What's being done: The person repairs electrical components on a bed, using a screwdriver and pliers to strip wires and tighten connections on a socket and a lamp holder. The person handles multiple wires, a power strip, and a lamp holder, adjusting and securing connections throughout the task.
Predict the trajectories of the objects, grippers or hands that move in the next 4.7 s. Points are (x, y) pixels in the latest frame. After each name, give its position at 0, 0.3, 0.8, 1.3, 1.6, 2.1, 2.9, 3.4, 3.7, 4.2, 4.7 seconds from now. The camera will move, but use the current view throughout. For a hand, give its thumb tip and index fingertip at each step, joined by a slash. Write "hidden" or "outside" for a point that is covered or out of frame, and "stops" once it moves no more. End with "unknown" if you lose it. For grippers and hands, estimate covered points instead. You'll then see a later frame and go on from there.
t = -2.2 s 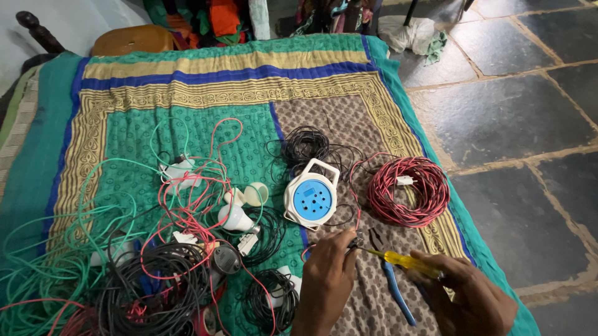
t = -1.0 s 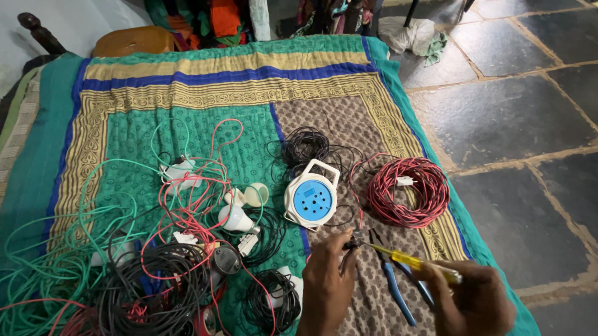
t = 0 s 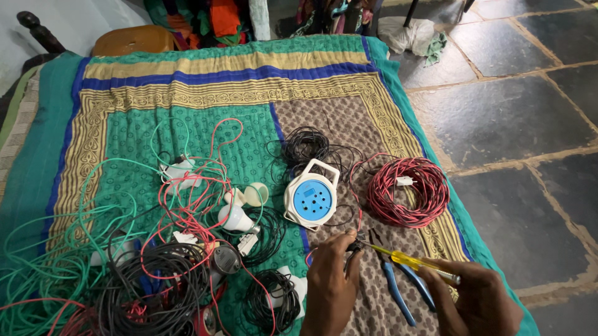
yellow screwdriver: (407, 260) (406, 262) (404, 265) (410, 269) (412, 266) (425, 268) (411, 264) (415, 257) (417, 254) (418, 251) (406, 268)
left hand: (361, 257)/(350, 236) (361, 256)/(350, 234) (360, 257)/(353, 239) (360, 259)/(357, 248) (360, 259)/(357, 245) stops
right hand: (430, 269)/(447, 264) (428, 270)/(444, 266) (415, 273)/(435, 267) (419, 270)/(446, 280) (428, 261)/(444, 270) (447, 272)/(461, 265) (429, 270)/(446, 261) (439, 262)/(450, 251) (444, 255)/(452, 244) (445, 249)/(452, 238) (418, 276)/(430, 254)

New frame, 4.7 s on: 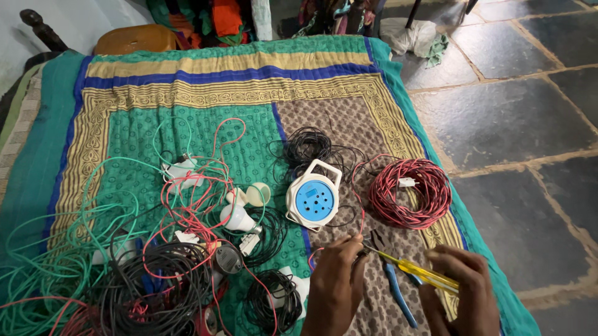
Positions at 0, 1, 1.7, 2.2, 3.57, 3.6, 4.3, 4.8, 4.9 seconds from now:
yellow screwdriver: (411, 269) (383, 263) (344, 258) stops
black lamp holder body: (362, 248) (333, 242) (315, 250) (315, 252) (316, 253) stops
left hand: (368, 259)/(358, 242) (338, 254)/(340, 237) (310, 258)/(317, 237) stops
right hand: (423, 277)/(436, 255) (388, 274)/(395, 264) (351, 263)/(346, 254) (353, 262)/(349, 254) (351, 260)/(350, 254) (351, 259)/(350, 254) (348, 263)/(349, 256) (347, 266)/(348, 261) (348, 267)/(347, 261)

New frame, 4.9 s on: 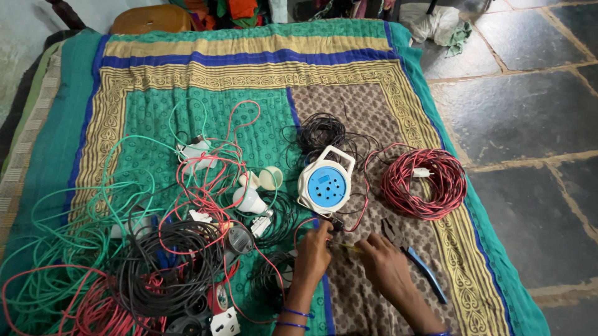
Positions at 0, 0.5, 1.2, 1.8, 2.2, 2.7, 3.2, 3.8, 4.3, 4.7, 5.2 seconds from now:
yellow screwdriver: (356, 249) (355, 248) (357, 251) (354, 253) (352, 256) (372, 249) (373, 252) (377, 259) stops
black lamp holder body: (329, 243) (329, 243) (330, 245) (329, 246) (328, 243) (322, 237) (346, 247) (359, 247) (362, 251) (362, 257) (367, 266)
left hand: (322, 246)/(330, 227) (323, 248)/(329, 228) (320, 245)/(330, 226) (321, 246)/(330, 227) (321, 245)/(329, 225) (334, 244)/(323, 222) (352, 259)/(347, 236) (354, 261)/(348, 251) (350, 263)/(347, 250) (351, 266)/(350, 256) (357, 275)/(361, 262)
right hand: (360, 254)/(359, 248) (363, 254)/(356, 245) (352, 254)/(357, 249) (353, 253)/(357, 252) (355, 253)/(355, 262) (375, 259)/(377, 245) (362, 255)/(357, 237) (370, 259)/(369, 239) (377, 259)/(371, 240) (377, 266)/(372, 246) (383, 261)/(371, 248)

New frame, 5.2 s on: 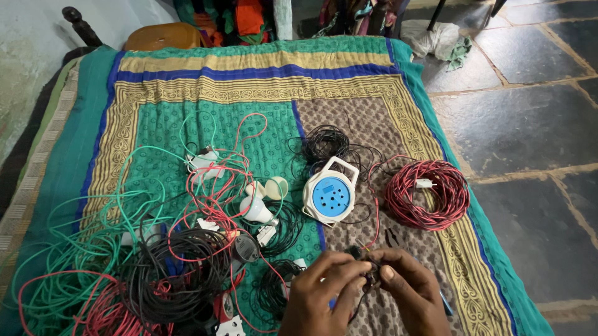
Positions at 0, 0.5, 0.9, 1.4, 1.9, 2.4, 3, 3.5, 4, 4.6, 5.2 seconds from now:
black lamp holder body: (371, 273) (370, 272) (361, 260) (324, 246) (321, 249) (238, 216) (249, 227) (283, 234) (304, 247) (324, 257) (341, 261)
black lamp holder cap: (353, 252) (353, 252) (353, 252) (353, 252) (353, 252) (353, 252) (306, 234) (272, 264) (292, 262) (311, 265) (345, 266)
left hand: (361, 282)/(365, 269) (367, 285)/(364, 273) (346, 268)/(347, 242) (323, 257)/(310, 232) (327, 263)/(314, 235) (242, 233)/(226, 211) (255, 245)/(238, 218) (291, 251)/(269, 229) (309, 263)/(290, 237) (328, 274)/(316, 246) (337, 280)/(332, 242)
right hand: (387, 269)/(375, 257) (385, 274)/(374, 259) (380, 257)/(370, 249) (348, 254)/(345, 244) (339, 253)/(342, 249) (345, 238)/(345, 234) (341, 220)/(330, 227) (350, 240)/(333, 245) (354, 258)/(347, 232) (348, 272)/(355, 238) (361, 277)/(370, 243)

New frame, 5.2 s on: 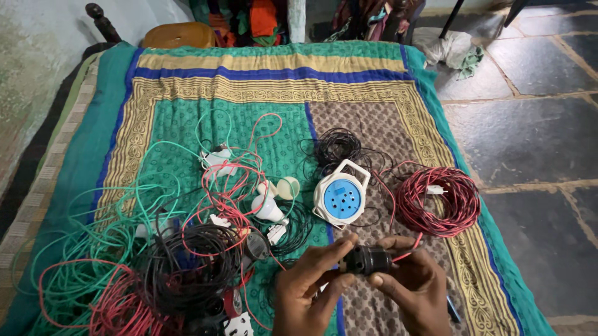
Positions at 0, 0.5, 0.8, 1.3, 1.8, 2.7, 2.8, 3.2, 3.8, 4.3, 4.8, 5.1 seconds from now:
black lamp holder body: (356, 260) (379, 268) (388, 264) (352, 240) (365, 243) (376, 245) (375, 245) (353, 250) (361, 250) (327, 240) (349, 228) (330, 208)
black lamp holder cap: (377, 260) (388, 270) (395, 266) (369, 242) (383, 249) (393, 253) (391, 253) (368, 261) (376, 264) (338, 250) (352, 234) (338, 230)
left hand: (351, 279)/(347, 242) (368, 279)/(379, 256) (382, 279)/(387, 256) (363, 258)/(344, 227) (359, 249)/(356, 221) (368, 253)/(366, 227) (366, 249)/(364, 226) (364, 225)/(370, 216) (373, 233)/(380, 227) (321, 210)/(323, 202) (342, 203)/(339, 193) (343, 198)/(336, 184)
right hand: (373, 278)/(383, 245) (398, 256)/(385, 251) (410, 246)/(395, 260) (410, 258)/(411, 268) (383, 268)/(391, 234) (378, 271)/(391, 233) (380, 270)/(392, 235) (362, 273)/(376, 238) (364, 277)/(377, 233) (372, 280)/(372, 263) (380, 266)/(382, 254) (363, 273)/(370, 261)

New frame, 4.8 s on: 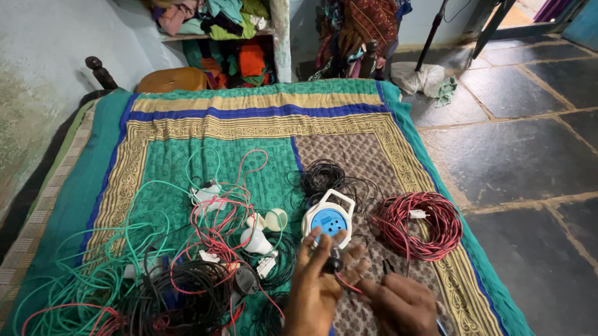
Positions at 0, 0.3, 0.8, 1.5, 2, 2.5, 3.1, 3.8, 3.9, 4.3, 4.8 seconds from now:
black lamp holder body: (330, 260) (310, 242) (275, 228) (252, 236) (249, 282) (374, 177) (420, 178) (404, 216) (402, 221) (394, 240) (396, 242)
black lamp holder cap: (334, 266) (320, 262) (281, 239) hidden hidden (392, 186) (423, 175) (408, 211) (406, 216) (399, 234) (398, 234)
coil of red and black twisted wire: (420, 225) (420, 225) (420, 225) (420, 225) (420, 225) (420, 225) (425, 238) (420, 231) (424, 231) (438, 223) (440, 217)
left hand: (320, 236)/(320, 226) (322, 231)/(316, 217) (262, 191)/(271, 194) (244, 196)/(242, 214) (243, 243)/(241, 261) (393, 195)/(381, 165) (419, 186)/(418, 171) (386, 229)/(397, 216) (382, 245)/(395, 230) (406, 248)/(393, 229) (402, 250)/(390, 236)
right hand: (362, 297)/(363, 284) (347, 305)/(353, 293) (377, 281)/(377, 293) (382, 279)/(387, 283) (393, 282)/(399, 283) (473, 266)/(454, 266) (470, 259)/(472, 249) (457, 247)/(459, 239) (461, 246)/(460, 238) (439, 265)/(454, 231) (432, 244)/(446, 238)

